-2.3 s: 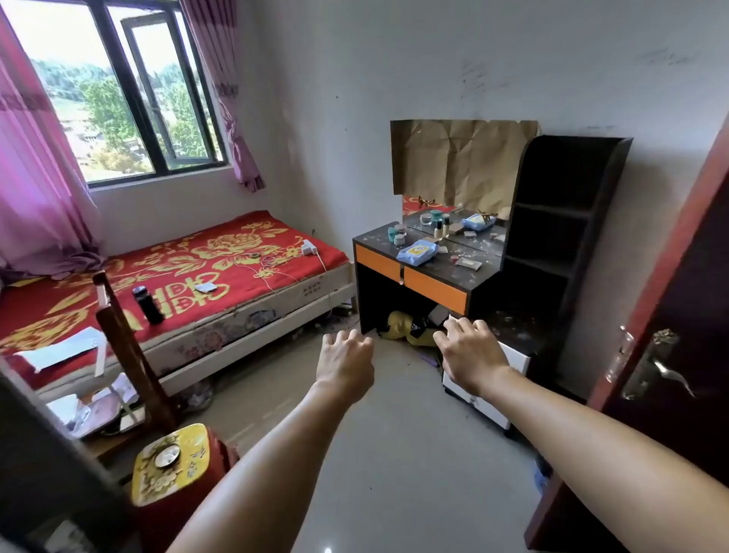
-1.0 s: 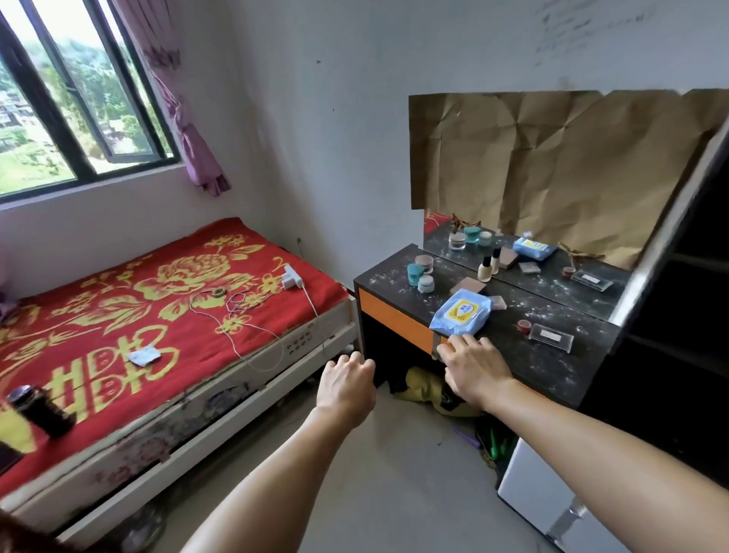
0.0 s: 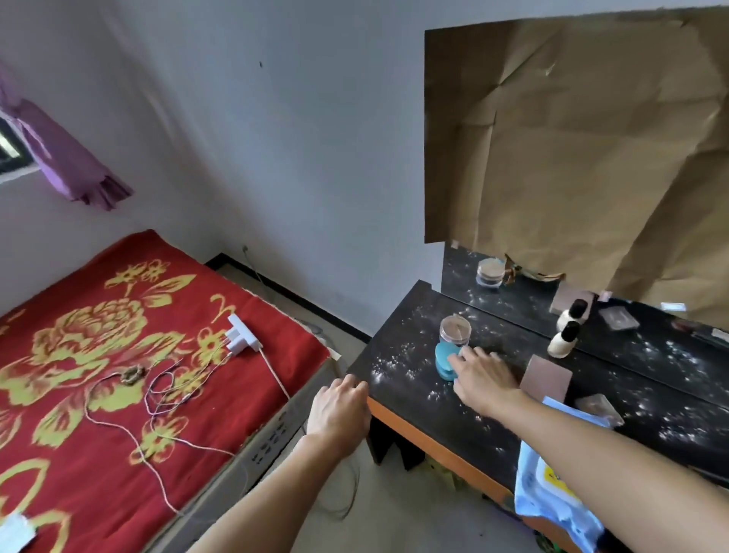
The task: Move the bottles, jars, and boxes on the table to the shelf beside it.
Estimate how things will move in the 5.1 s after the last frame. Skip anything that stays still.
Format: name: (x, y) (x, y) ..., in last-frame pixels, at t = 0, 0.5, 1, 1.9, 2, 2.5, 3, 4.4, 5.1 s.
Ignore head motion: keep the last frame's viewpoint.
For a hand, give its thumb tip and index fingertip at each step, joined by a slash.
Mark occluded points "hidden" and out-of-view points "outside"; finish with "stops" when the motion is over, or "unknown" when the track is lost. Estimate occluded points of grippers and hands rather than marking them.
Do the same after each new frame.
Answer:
teal cosmetic jar: (445, 360) (445, 360) (476, 356) (586, 432) (633, 472) outside hidden outside outside
clear round powder jar: (454, 332) (454, 332) (454, 332) (534, 346) (571, 370) outside outside outside outside
left hand: (365, 394)/(363, 395) (381, 343)/(377, 343) (431, 329)/(441, 311) (530, 357)/(556, 334) (567, 380)/(600, 355) outside outside outside outside
right hand: (453, 376)/(453, 359) (438, 366)/(439, 338) (465, 360)/(474, 335) (562, 426)/(595, 403) (605, 468)/(645, 441) outside unknown

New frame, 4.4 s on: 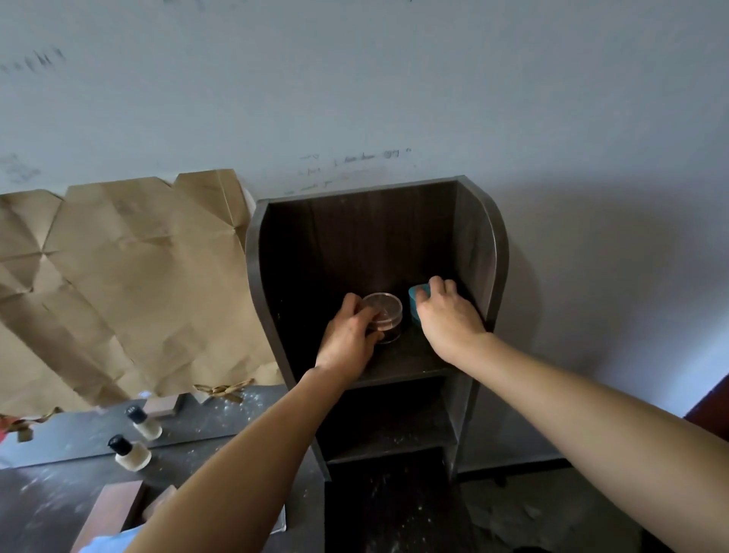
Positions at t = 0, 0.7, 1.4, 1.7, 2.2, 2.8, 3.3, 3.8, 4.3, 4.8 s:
small white cream jar: outside outside outside outside outside (28, 510) (177, 509) (319, 441) (353, 354) (346, 332)
flat pink box: (111, 513) (111, 513) (111, 513) (111, 513) (101, 526) (107, 498) (254, 551) outside (444, 444) (440, 427)
left hand: (379, 333)/(377, 310) (167, 537)/(166, 522) outside outside outside (13, 520)/(32, 485) (165, 532)/(182, 484) (323, 465)/(329, 394) (357, 370)/(352, 323) (349, 346)/(338, 309)
right hand: (435, 313)/(422, 284) (261, 454)/(252, 436) (105, 509)/(106, 493) (131, 488)/(117, 477) (118, 501)/(91, 500) (87, 534)/(119, 478) outside/(277, 512) outside/(447, 522) (432, 486)/(462, 414) (442, 461)/(449, 393)

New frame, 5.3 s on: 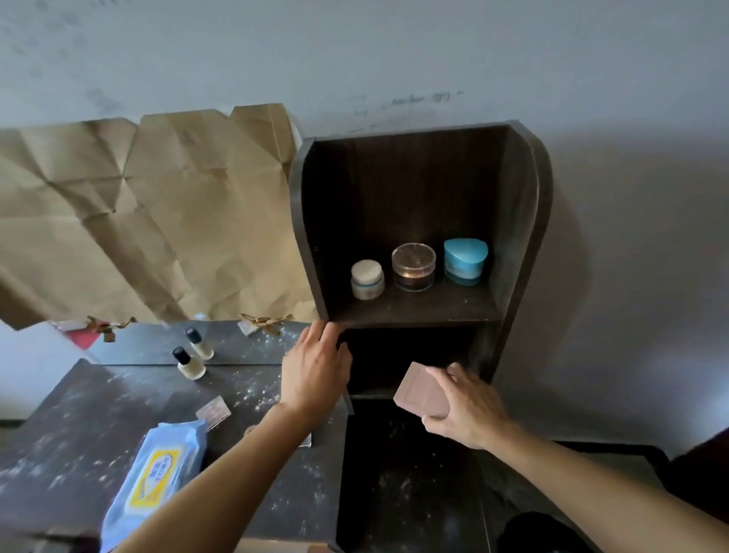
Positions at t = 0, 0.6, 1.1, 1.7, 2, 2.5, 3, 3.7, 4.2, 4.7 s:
flat pink box: (421, 391) (374, 367) (363, 367) (368, 372) stops
foundation bottle with black cap: (189, 364) (189, 364) (189, 364) (189, 364) (189, 364) (189, 364) (188, 366) (255, 398) (394, 332) (462, 277)
small square pink compact: (213, 413) (213, 413) (213, 413) (213, 413) (213, 413) (213, 413) (224, 415) (336, 449) (440, 467) (480, 430)
left hand: (343, 350)/(339, 338) (321, 341)/(324, 332) (310, 354)/(313, 345) (185, 486)/(186, 488) (144, 461)/(152, 454) (156, 393)/(159, 384) (193, 366)/(187, 368) (264, 403)/(252, 403) (407, 352)/(393, 336) (465, 294)/(458, 275)
right hand: (421, 418)/(428, 365) (358, 376)/(386, 353) (367, 370)/(376, 369) (287, 449)/(296, 441) (232, 435)/(237, 422) (221, 409)/(198, 395) (218, 411)/(225, 403) (328, 446)/(344, 442) (438, 466)/(459, 476) (479, 429)/(497, 439)

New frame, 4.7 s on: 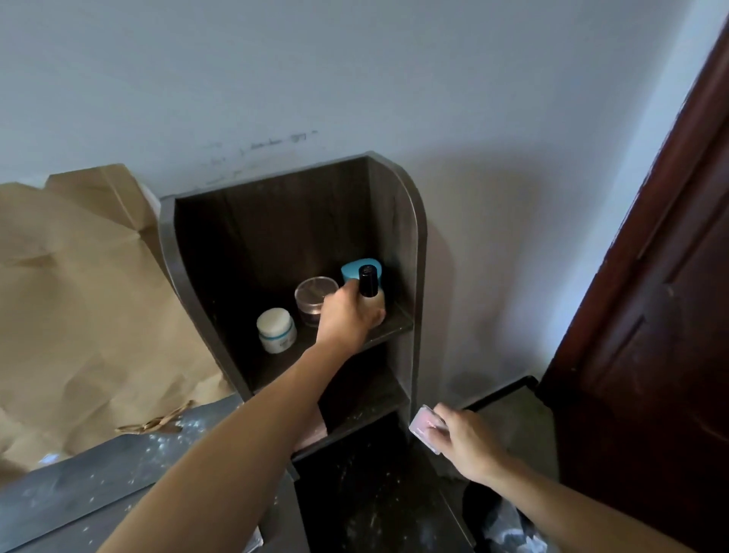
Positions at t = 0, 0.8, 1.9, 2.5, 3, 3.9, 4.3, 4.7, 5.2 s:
small square pink compact: (428, 428) (347, 403) (332, 399) stops
small round red pot: outside outside outside outside outside (347, 422) (342, 411) stops
clear rectangular case with label: (224, 544) (224, 544) (224, 544) (222, 547) (250, 529) (398, 414) (376, 392) (370, 387) (371, 383)
left hand: (378, 310)/(366, 294) (277, 420)/(265, 425) outside outside outside (353, 426)/(351, 417) (341, 424)/(341, 413) (333, 446)/(335, 426) (291, 537)/(290, 538)
right hand: (428, 427)/(446, 428) (349, 416)/(349, 381) (256, 535)/(250, 516) outside/(225, 518) (250, 536)/(265, 519) (395, 405)/(403, 418) (381, 413)/(394, 390) (387, 398)/(381, 380) (356, 473)/(343, 462)

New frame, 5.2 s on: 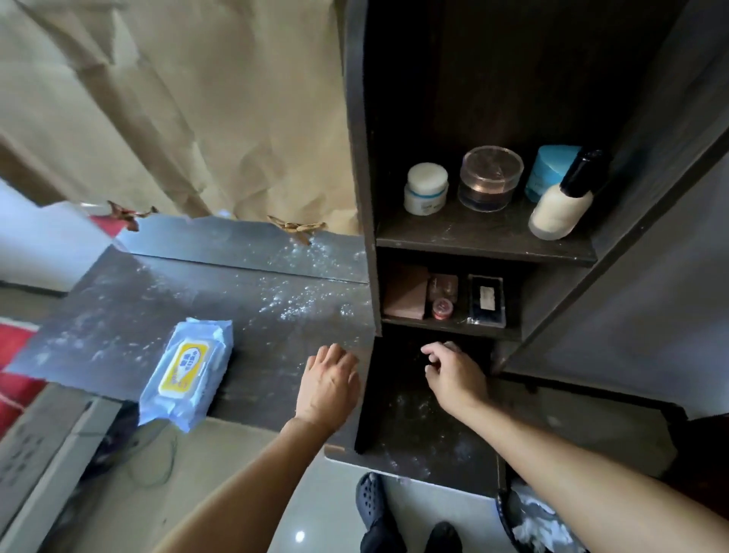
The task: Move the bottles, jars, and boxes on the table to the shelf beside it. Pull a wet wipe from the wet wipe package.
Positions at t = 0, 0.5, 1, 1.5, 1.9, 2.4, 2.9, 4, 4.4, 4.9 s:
blue wet wipe package: (187, 369) (187, 369) (187, 369) (183, 373) (199, 372) (326, 383) (449, 305) (444, 293) (443, 294) (452, 292)
left hand: (353, 375)/(352, 375) (184, 482)/(178, 461) (115, 432)/(117, 418) (155, 406)/(152, 412) (159, 383)/(156, 383) (277, 361)/(276, 353) (404, 326)/(410, 304) (412, 336)/(414, 294) (416, 329)/(417, 297) (426, 311)/(427, 296)
right hand: (428, 366)/(422, 351) (284, 402)/(277, 387) (193, 386)/(197, 371) (188, 346)/(207, 334) (216, 344)/(234, 347) (361, 379)/(362, 383) (498, 301)/(491, 315) (461, 282)/(467, 282) (471, 283)/(462, 265) (479, 312)/(482, 293)

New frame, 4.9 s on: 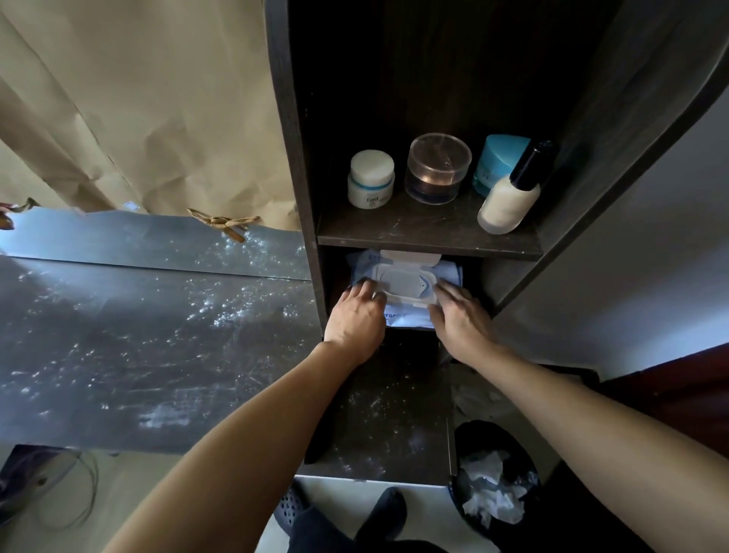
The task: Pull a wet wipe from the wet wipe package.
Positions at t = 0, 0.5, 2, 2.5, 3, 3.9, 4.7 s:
left hand: (379, 309)/(380, 293) (427, 284)/(401, 271) (369, 322)/(369, 282) (368, 320)/(370, 281) (369, 321)/(369, 282) (366, 323)/(369, 281) (379, 313)/(392, 279)
right hand: (432, 307)/(434, 286) (445, 336)/(444, 304) (403, 285)/(402, 288) (405, 284)/(401, 286) (404, 282)/(402, 281) (403, 271)/(403, 275) (440, 306)/(443, 307)

